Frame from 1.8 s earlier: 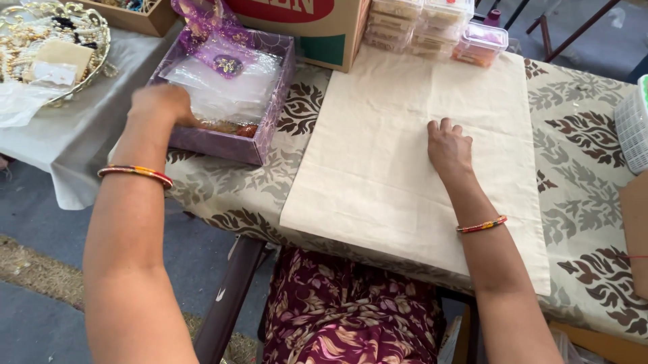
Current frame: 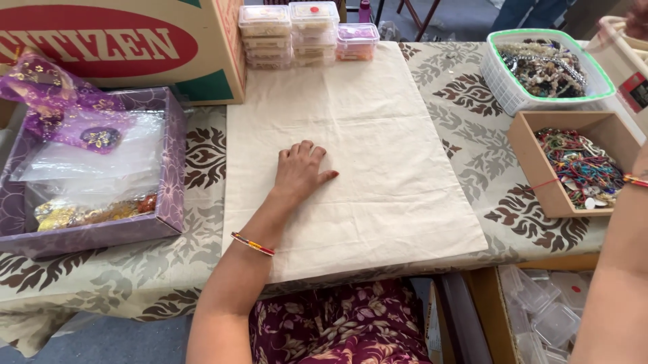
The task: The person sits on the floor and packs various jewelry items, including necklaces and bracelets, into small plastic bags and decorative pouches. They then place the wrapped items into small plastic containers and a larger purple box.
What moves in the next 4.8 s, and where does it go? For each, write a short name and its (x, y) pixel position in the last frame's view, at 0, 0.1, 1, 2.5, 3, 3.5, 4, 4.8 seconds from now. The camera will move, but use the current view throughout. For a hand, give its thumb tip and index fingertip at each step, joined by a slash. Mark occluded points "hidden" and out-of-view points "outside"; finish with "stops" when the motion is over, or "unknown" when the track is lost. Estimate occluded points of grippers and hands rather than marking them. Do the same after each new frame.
dark red beaded bracelet: hidden hidden (318, 166) (321, 146) (320, 151) (318, 148) (334, 152) (331, 153)
left hand: (336, 174)/(321, 150) (336, 172)/(322, 149) (311, 141)/(316, 139) (319, 150)/(322, 148) (318, 154)/(320, 152) (315, 149)/(320, 153) (269, 134)/(257, 111) (39, 186)/(44, 175)

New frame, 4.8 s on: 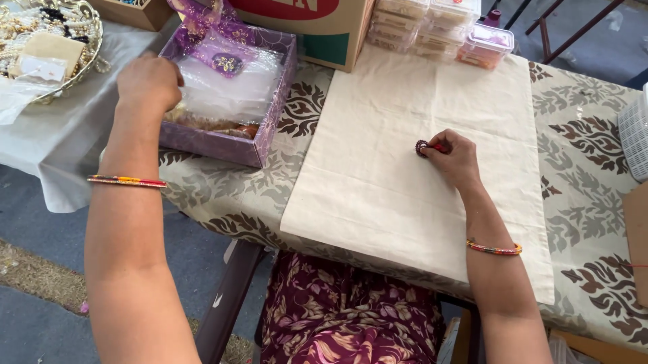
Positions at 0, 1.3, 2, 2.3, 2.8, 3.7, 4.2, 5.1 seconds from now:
small clear plastic zip bag: hidden hidden (236, 59) (241, 52) (409, 111) (418, 134) (415, 144) (454, 135)
left hand: (177, 89)/(183, 81) (249, 104)/(257, 95) (224, 63)/(228, 54) (216, 23)/(223, 19) (413, 127)/(415, 116) (414, 133)/(409, 127) (409, 151)/(422, 142) (425, 146)/(421, 141)
right hand: (424, 149)/(431, 145) (425, 151)/(432, 148) (424, 152)/(431, 147) (425, 151)/(431, 147) (427, 148)/(433, 145) (420, 145)/(424, 142) (423, 145)/(427, 144) (465, 127)/(476, 125)

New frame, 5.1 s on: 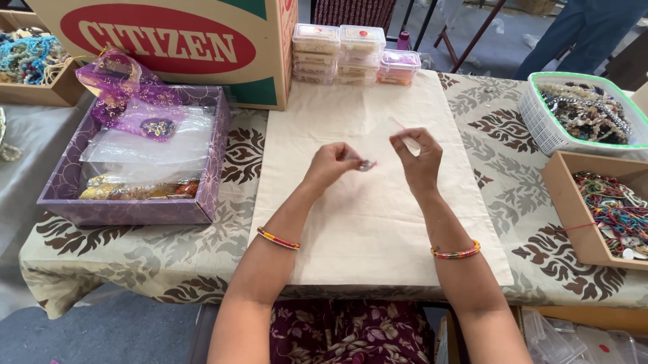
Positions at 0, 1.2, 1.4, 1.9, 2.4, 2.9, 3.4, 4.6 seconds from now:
dark red beaded bracelet: (364, 165) (340, 156) (339, 145) (371, 160) (358, 158) (365, 158) (359, 160) (371, 160)
small clear plastic zip bag: (385, 148) (362, 153) (362, 143) (378, 136) (361, 160) (365, 147) (361, 160) (371, 160)
left hand: (364, 162)/(359, 159) (341, 147)/(343, 146) (332, 142)/(342, 139) (368, 167)/(366, 162) (355, 154)/(357, 151) (362, 161)/(361, 153) (349, 156)/(354, 153) (135, 187)/(125, 152)
right hand: (392, 139)/(400, 135) (390, 149)/(385, 142) (394, 153)/(385, 139) (394, 138)/(390, 128) (373, 157)/(369, 151) (368, 154)/(371, 154) (363, 167)/(359, 155) (373, 156)/(371, 154)

